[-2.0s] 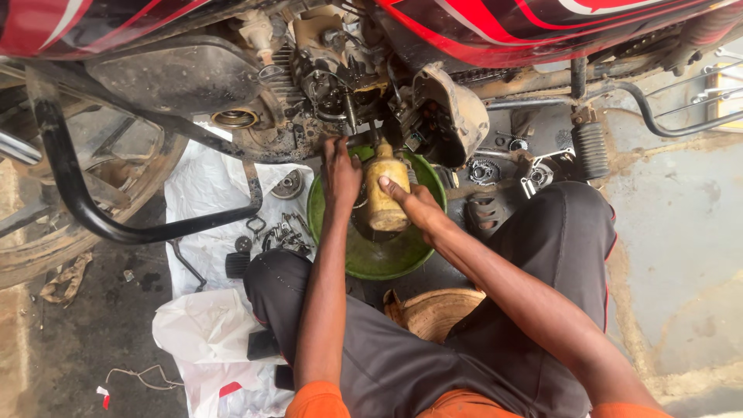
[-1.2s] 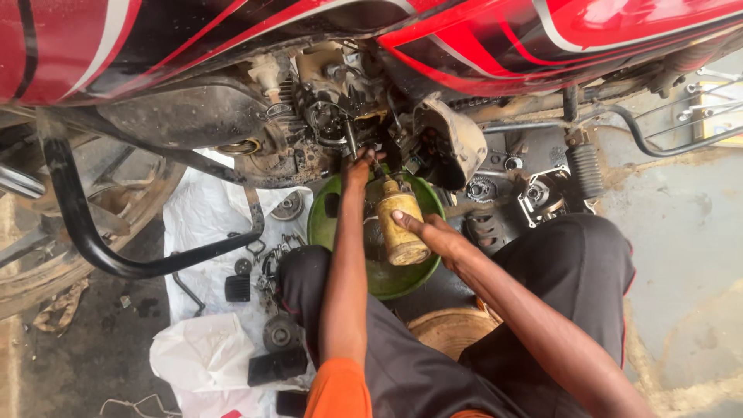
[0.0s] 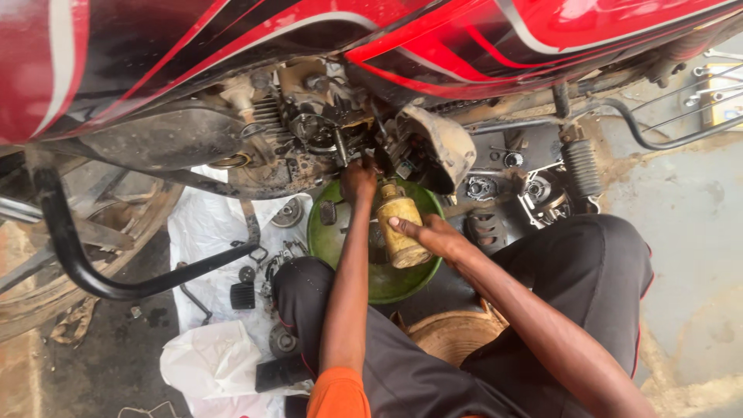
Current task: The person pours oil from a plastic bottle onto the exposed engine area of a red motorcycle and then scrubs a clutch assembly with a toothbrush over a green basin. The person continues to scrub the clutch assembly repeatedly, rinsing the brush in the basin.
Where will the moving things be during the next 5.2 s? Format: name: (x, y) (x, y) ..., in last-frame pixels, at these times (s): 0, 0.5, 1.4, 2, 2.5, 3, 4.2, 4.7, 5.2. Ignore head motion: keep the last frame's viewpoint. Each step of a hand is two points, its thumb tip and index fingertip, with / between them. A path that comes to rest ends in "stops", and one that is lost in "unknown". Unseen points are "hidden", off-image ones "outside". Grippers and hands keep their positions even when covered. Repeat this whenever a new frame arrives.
yellow plastic squeeze bottle: (402, 229) (403, 231) (400, 225) (400, 227) (396, 228) (402, 225) (400, 217) (400, 224) (386, 220)
left hand: (374, 147)/(369, 158) (381, 163)/(375, 163) (370, 149)/(374, 157) (372, 150)/(378, 153) (380, 149)/(383, 148) (378, 151)/(378, 152) (361, 160)/(355, 159) (352, 152)/(355, 150) (356, 160)/(351, 151)
right hand: (395, 221)/(406, 229) (395, 223)/(406, 244) (395, 216)/(415, 228) (394, 220)/(412, 233) (390, 221)/(403, 239) (395, 216)/(417, 230) (395, 205)/(400, 227) (397, 211)/(415, 224) (379, 209)/(383, 222)

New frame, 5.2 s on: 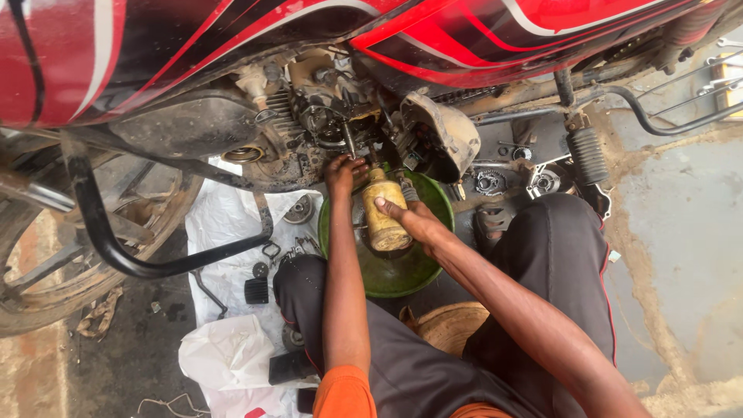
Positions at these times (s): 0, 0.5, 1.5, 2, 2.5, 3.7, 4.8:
yellow plastic squeeze bottle: (385, 212) (417, 213) (408, 198) (379, 122) hidden (324, 119) (317, 123)
left hand: (357, 154)/(353, 145) (362, 147)/(365, 145) (365, 148)/(370, 144) (369, 151)/(374, 148) (362, 158)/(367, 153) stops
right hand: (379, 201)/(383, 215) (415, 204)/(415, 216) (396, 205)/(425, 179) (404, 141)/(374, 104) (352, 132)/(346, 118) (368, 142)/(325, 105) (360, 145)/(337, 114)

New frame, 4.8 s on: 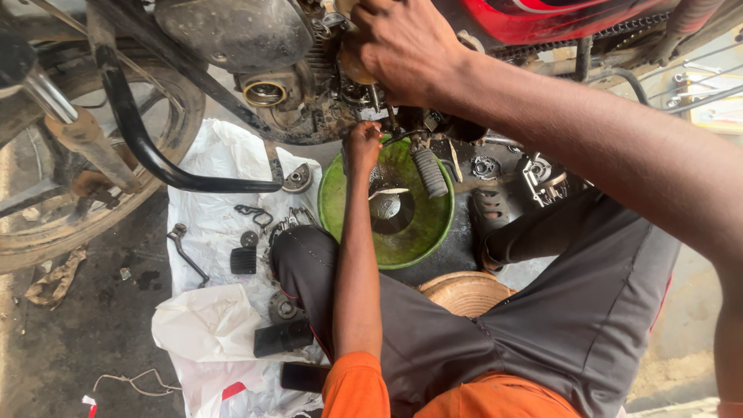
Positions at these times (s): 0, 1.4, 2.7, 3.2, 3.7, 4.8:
yellow plastic squeeze bottle: (358, 58) (369, 74) (395, 76) (399, 60) (381, 72) (409, 74)
green plastic basin: (387, 203) (387, 203) (354, 151) (354, 134) (353, 135) (353, 144)
left hand: (378, 124)/(380, 122) (378, 129)/(380, 126) (371, 202)/(367, 196) (374, 171)/(370, 174) (367, 174)/(355, 174) (382, 181)/(370, 181)
right hand: (398, 86)/(379, 51) (394, 92)/(385, 79) (422, 104)/(397, 52) (426, 99)/(405, 53) (414, 104)/(405, 78) (433, 94)/(413, 70)

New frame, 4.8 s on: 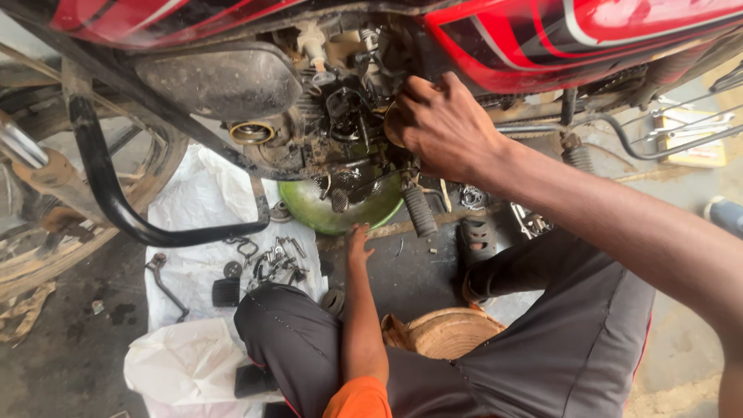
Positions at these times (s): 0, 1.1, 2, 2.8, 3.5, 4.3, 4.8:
yellow plastic squeeze bottle: (399, 122) (404, 131) (427, 181) (406, 177) (420, 129) (418, 134) (407, 145)
left hand: (371, 213)/(359, 211) (389, 220)/(381, 224) (383, 219)/(376, 203) (345, 165)/(342, 169) (354, 150)/(356, 136) (359, 158)/(338, 139) (350, 164)/(329, 148)
right hand: (424, 142)/(403, 118) (422, 167)/(427, 141) (437, 187)/(438, 170) (428, 224)/(422, 165) (439, 164)/(438, 116) (432, 170)/(430, 120) (420, 169)/(422, 128)

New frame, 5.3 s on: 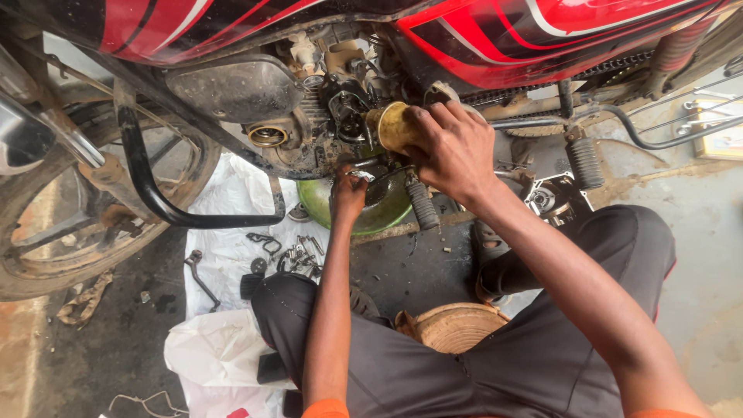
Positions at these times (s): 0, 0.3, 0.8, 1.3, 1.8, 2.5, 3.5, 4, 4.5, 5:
yellow plastic squeeze bottle: (396, 128) (391, 130) (390, 133) (397, 127) (401, 130) (413, 135) (413, 150) (328, 144) (310, 141) (389, 125)
right hand: (412, 153)/(414, 109) (405, 155)/(407, 113) (410, 159)/(403, 115) (416, 155)/(412, 109) (414, 155)/(413, 115) (428, 163)/(426, 120) (426, 165)/(426, 126) (336, 165)/(336, 126) (322, 161)/(317, 122) (402, 142)/(398, 104)

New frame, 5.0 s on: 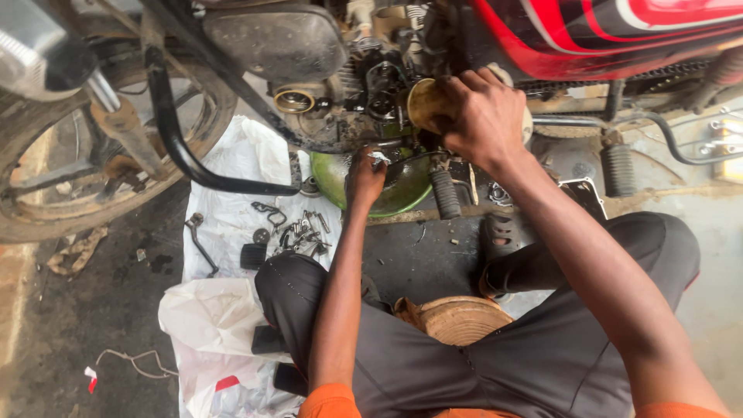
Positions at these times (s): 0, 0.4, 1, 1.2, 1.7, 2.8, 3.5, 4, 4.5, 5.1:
yellow plastic squeeze bottle: (428, 104) (424, 113) (423, 119) (438, 104) (446, 119) (531, 240) (494, 261) (509, 271) (513, 236) (518, 258)
left hand: (386, 160)/(372, 144) (386, 164)/(374, 147) (384, 164)/(369, 147) (385, 159)/(372, 142) (382, 161)/(369, 144) (389, 168)/(386, 164) (418, 248)/(406, 256) (446, 272)/(440, 267) (504, 222)/(497, 216) (517, 246)/(520, 230)
right hand: (439, 125)/(442, 83) (439, 136)/(444, 91) (443, 148)/(437, 105) (449, 142)/(448, 85) (452, 158)/(455, 103) (513, 259)/(527, 216) (499, 279)/(499, 233) (517, 294)/(512, 246) (511, 257)/(507, 220) (505, 276)/(501, 249)

